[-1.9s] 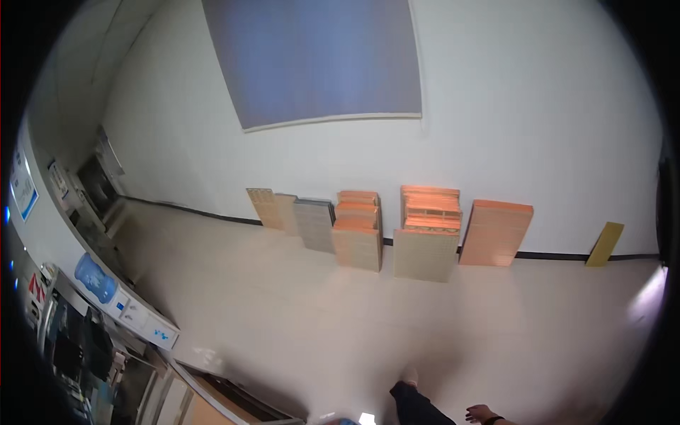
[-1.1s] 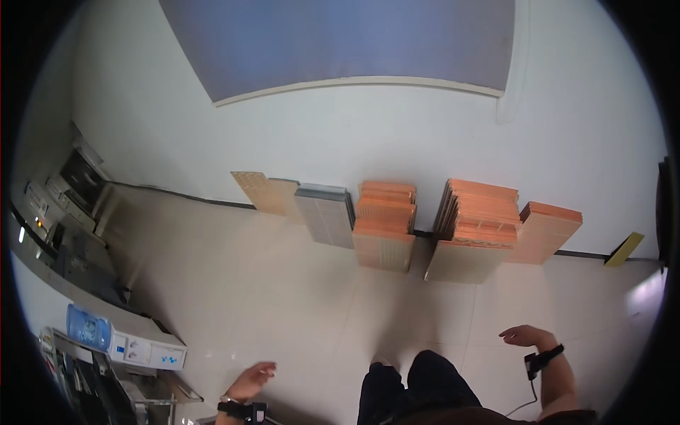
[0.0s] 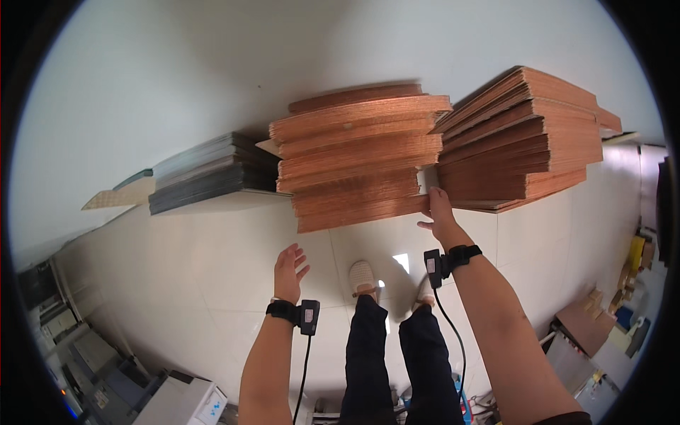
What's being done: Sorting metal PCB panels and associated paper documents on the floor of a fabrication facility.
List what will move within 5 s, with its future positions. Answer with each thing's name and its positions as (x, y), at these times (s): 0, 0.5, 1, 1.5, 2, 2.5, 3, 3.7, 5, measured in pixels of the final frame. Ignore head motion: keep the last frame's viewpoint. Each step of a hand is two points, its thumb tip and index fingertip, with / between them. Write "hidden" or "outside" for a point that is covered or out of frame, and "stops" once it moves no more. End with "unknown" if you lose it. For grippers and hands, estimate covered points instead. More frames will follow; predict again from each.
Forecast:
stack of dot-patterned copper PCB panels: (361, 214) (371, 238) (374, 254) (375, 257) (397, 292) (430, 318) (453, 328) (455, 334) (487, 359)
left hand: (292, 250)/(298, 246) (290, 238)/(309, 245) (322, 264)/(329, 272) (331, 275)/(333, 284) (385, 289)/(372, 291) (435, 315)/(429, 307) (481, 346)/(475, 337) (491, 333)/(480, 332) (517, 356)/(508, 357)
right hand: (431, 189)/(431, 189) (438, 218)/(434, 218) (425, 245)/(428, 265) (426, 269)/(429, 264) (430, 327)/(433, 321) (448, 359)/(447, 357) (468, 360)/(466, 358) (464, 371)/(463, 369) (499, 395)/(494, 393)

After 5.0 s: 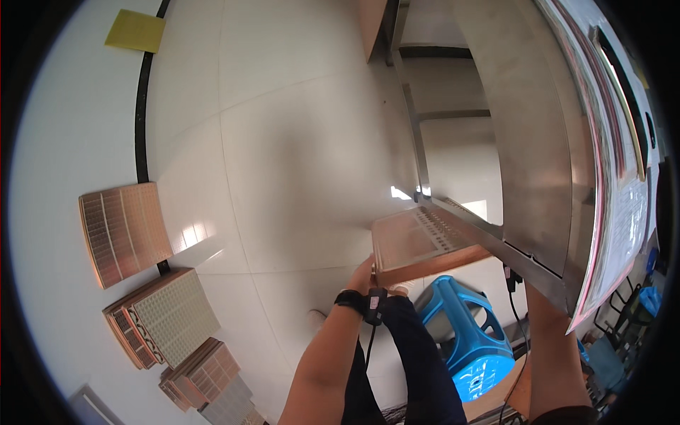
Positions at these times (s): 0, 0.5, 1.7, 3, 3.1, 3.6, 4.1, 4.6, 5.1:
stack of dot-patterned copper PCB panels: (425, 244) (411, 232) hidden hidden hidden hidden hidden hidden hidden
single copper PCB panel with grid pattern: (215, 372) (215, 372) (215, 372) (215, 372) (215, 372) (216, 374) (206, 381) (188, 378) (189, 378)
left hand: (372, 253)/(381, 261) (359, 248)/(380, 248) (285, 400)/(287, 394) (238, 396)/(237, 393) (238, 394)/(237, 391) (227, 396)/(225, 393) (220, 409)/(219, 404) stops
right hand: (517, 227)/(512, 231) (512, 219)/(502, 212) (278, 338)/(282, 334) (200, 385)/(197, 388) (201, 383)/(199, 387) (204, 387)/(200, 389) (189, 396)/(190, 393) (167, 382)/(168, 380) (166, 380)/(167, 378)

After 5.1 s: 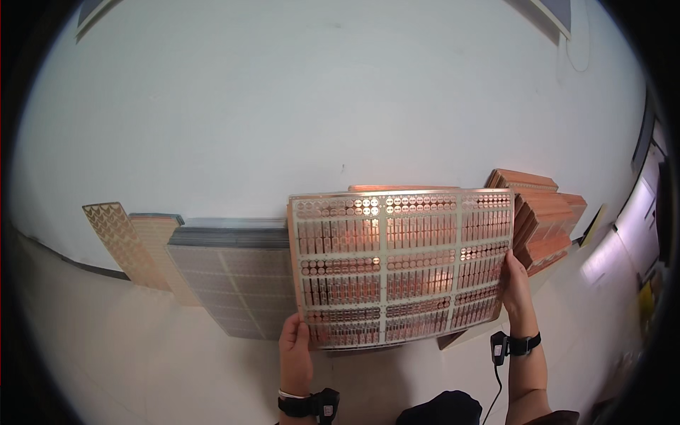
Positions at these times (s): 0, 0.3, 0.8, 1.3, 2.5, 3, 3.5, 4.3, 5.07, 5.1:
single copper PCB panel with grid pattern: (402, 268) (402, 270) (400, 272) (400, 274) (401, 275) (437, 311) (383, 329) (376, 327) (333, 348) (333, 348)
left hand: (302, 324)/(309, 314) (302, 324)/(310, 315) (301, 321)/(309, 313) (300, 322)/(309, 313) (302, 320)/(309, 312) (276, 320)/(276, 309) (320, 316)/(326, 310) (330, 312)/(330, 305) (283, 322)/(283, 313) (278, 323)/(279, 314)
right hand: (512, 251)/(497, 248) (511, 253)/(495, 251) (507, 254)/(493, 254) (506, 257)/(492, 258) (507, 258)/(493, 260) (525, 273)/(522, 284) (412, 312)/(420, 310) (400, 309)/(398, 300) (290, 274)/(275, 254) (289, 274)/(274, 254)

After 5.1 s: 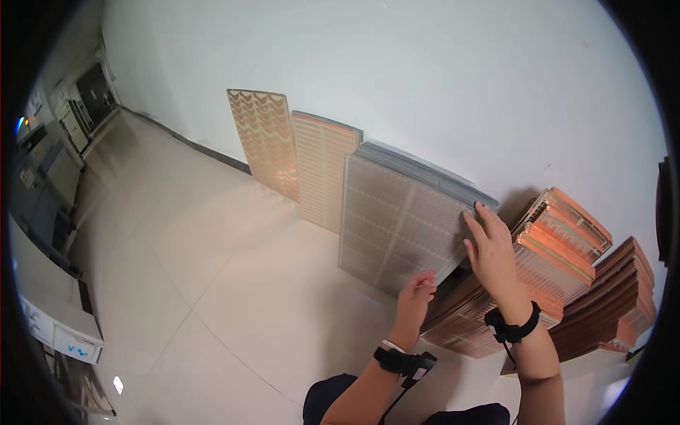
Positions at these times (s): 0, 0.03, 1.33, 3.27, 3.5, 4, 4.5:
grey PCB panel with copper face: (399, 226) (399, 226) (336, 340) (402, 231) stops
thick stack of grid-patterned copper PCB panels: (473, 319) (473, 319) (473, 319) (516, 328) (513, 325) (507, 331) (434, 335)
left hand: (431, 283)/(434, 274) (427, 282)/(430, 274) (306, 376)/(328, 365) (486, 305)/(478, 288) (477, 300)/(481, 292) (446, 297)/(464, 303) (350, 293)/(381, 296)
right hand: (474, 242)/(474, 216) (473, 242)/(472, 217) (476, 366)/(471, 356) (543, 345)/(563, 324) (537, 348)/(557, 324) (535, 361)/(547, 340) (464, 373)/(491, 343)

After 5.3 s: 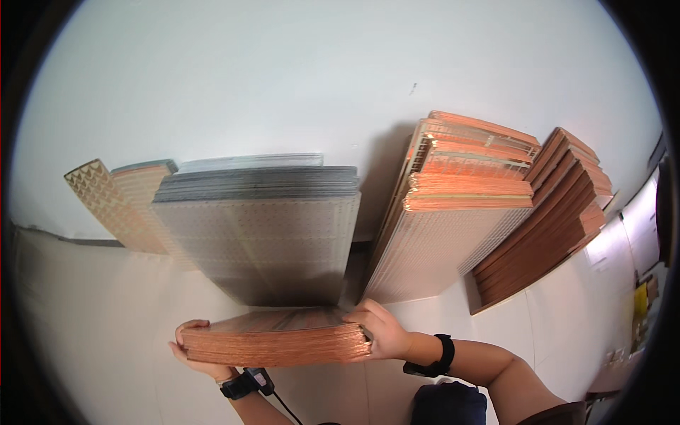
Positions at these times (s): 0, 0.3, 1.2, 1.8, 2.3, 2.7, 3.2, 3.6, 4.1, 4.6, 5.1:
thick stack of grid-patterned copper PCB panels: (276, 340) (267, 334) (269, 275) (265, 281) stops
stack of stripe-patterned copper PCB panels: (441, 246) (441, 246) (441, 246) (439, 250) (461, 287) (447, 299) (441, 304) (433, 344) (445, 399) outside outside
left hand: (169, 342)/(195, 327) (164, 325)/(189, 309) (267, 296)/(241, 291) (325, 304)/(301, 289) (437, 307)/(404, 277) (438, 316)/(397, 284) (420, 336)/(421, 319) (417, 371)/(415, 367) outside/(415, 421) outside outside
right hand: (342, 361)/(346, 317) (336, 359)/(342, 319) (497, 221)/(502, 201) (497, 206)/(499, 201) (513, 276)/(519, 267) (508, 292)/(515, 269) (510, 291)/(514, 275) (493, 358)/(489, 348) outside outside outside

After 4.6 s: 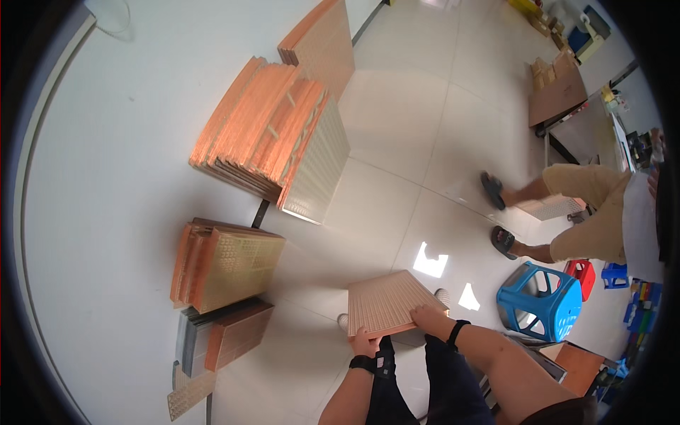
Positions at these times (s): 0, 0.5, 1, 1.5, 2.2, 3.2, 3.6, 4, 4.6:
stack of stripe-patterned copper PCB panels: (391, 304) (410, 308) (469, 296) (540, 259) (565, 230) (568, 211) (568, 211) hidden hidden
left hand: (378, 324)/(377, 320) (379, 321)/(374, 321) (456, 295)/(451, 296) (538, 250)/(529, 247) (566, 221)/(564, 222) (529, 248)/(525, 250) (487, 282)/(484, 279) (409, 339)/(405, 333) (359, 341)/(361, 335)
right hand: (429, 318)/(428, 314) (435, 325)/(434, 323) (503, 317)/(500, 313) (567, 277)/(564, 275) (586, 240)/(584, 241) (593, 245)/(593, 231) (556, 236)/(551, 235) (497, 219)/(490, 220) (378, 224)/(376, 226)

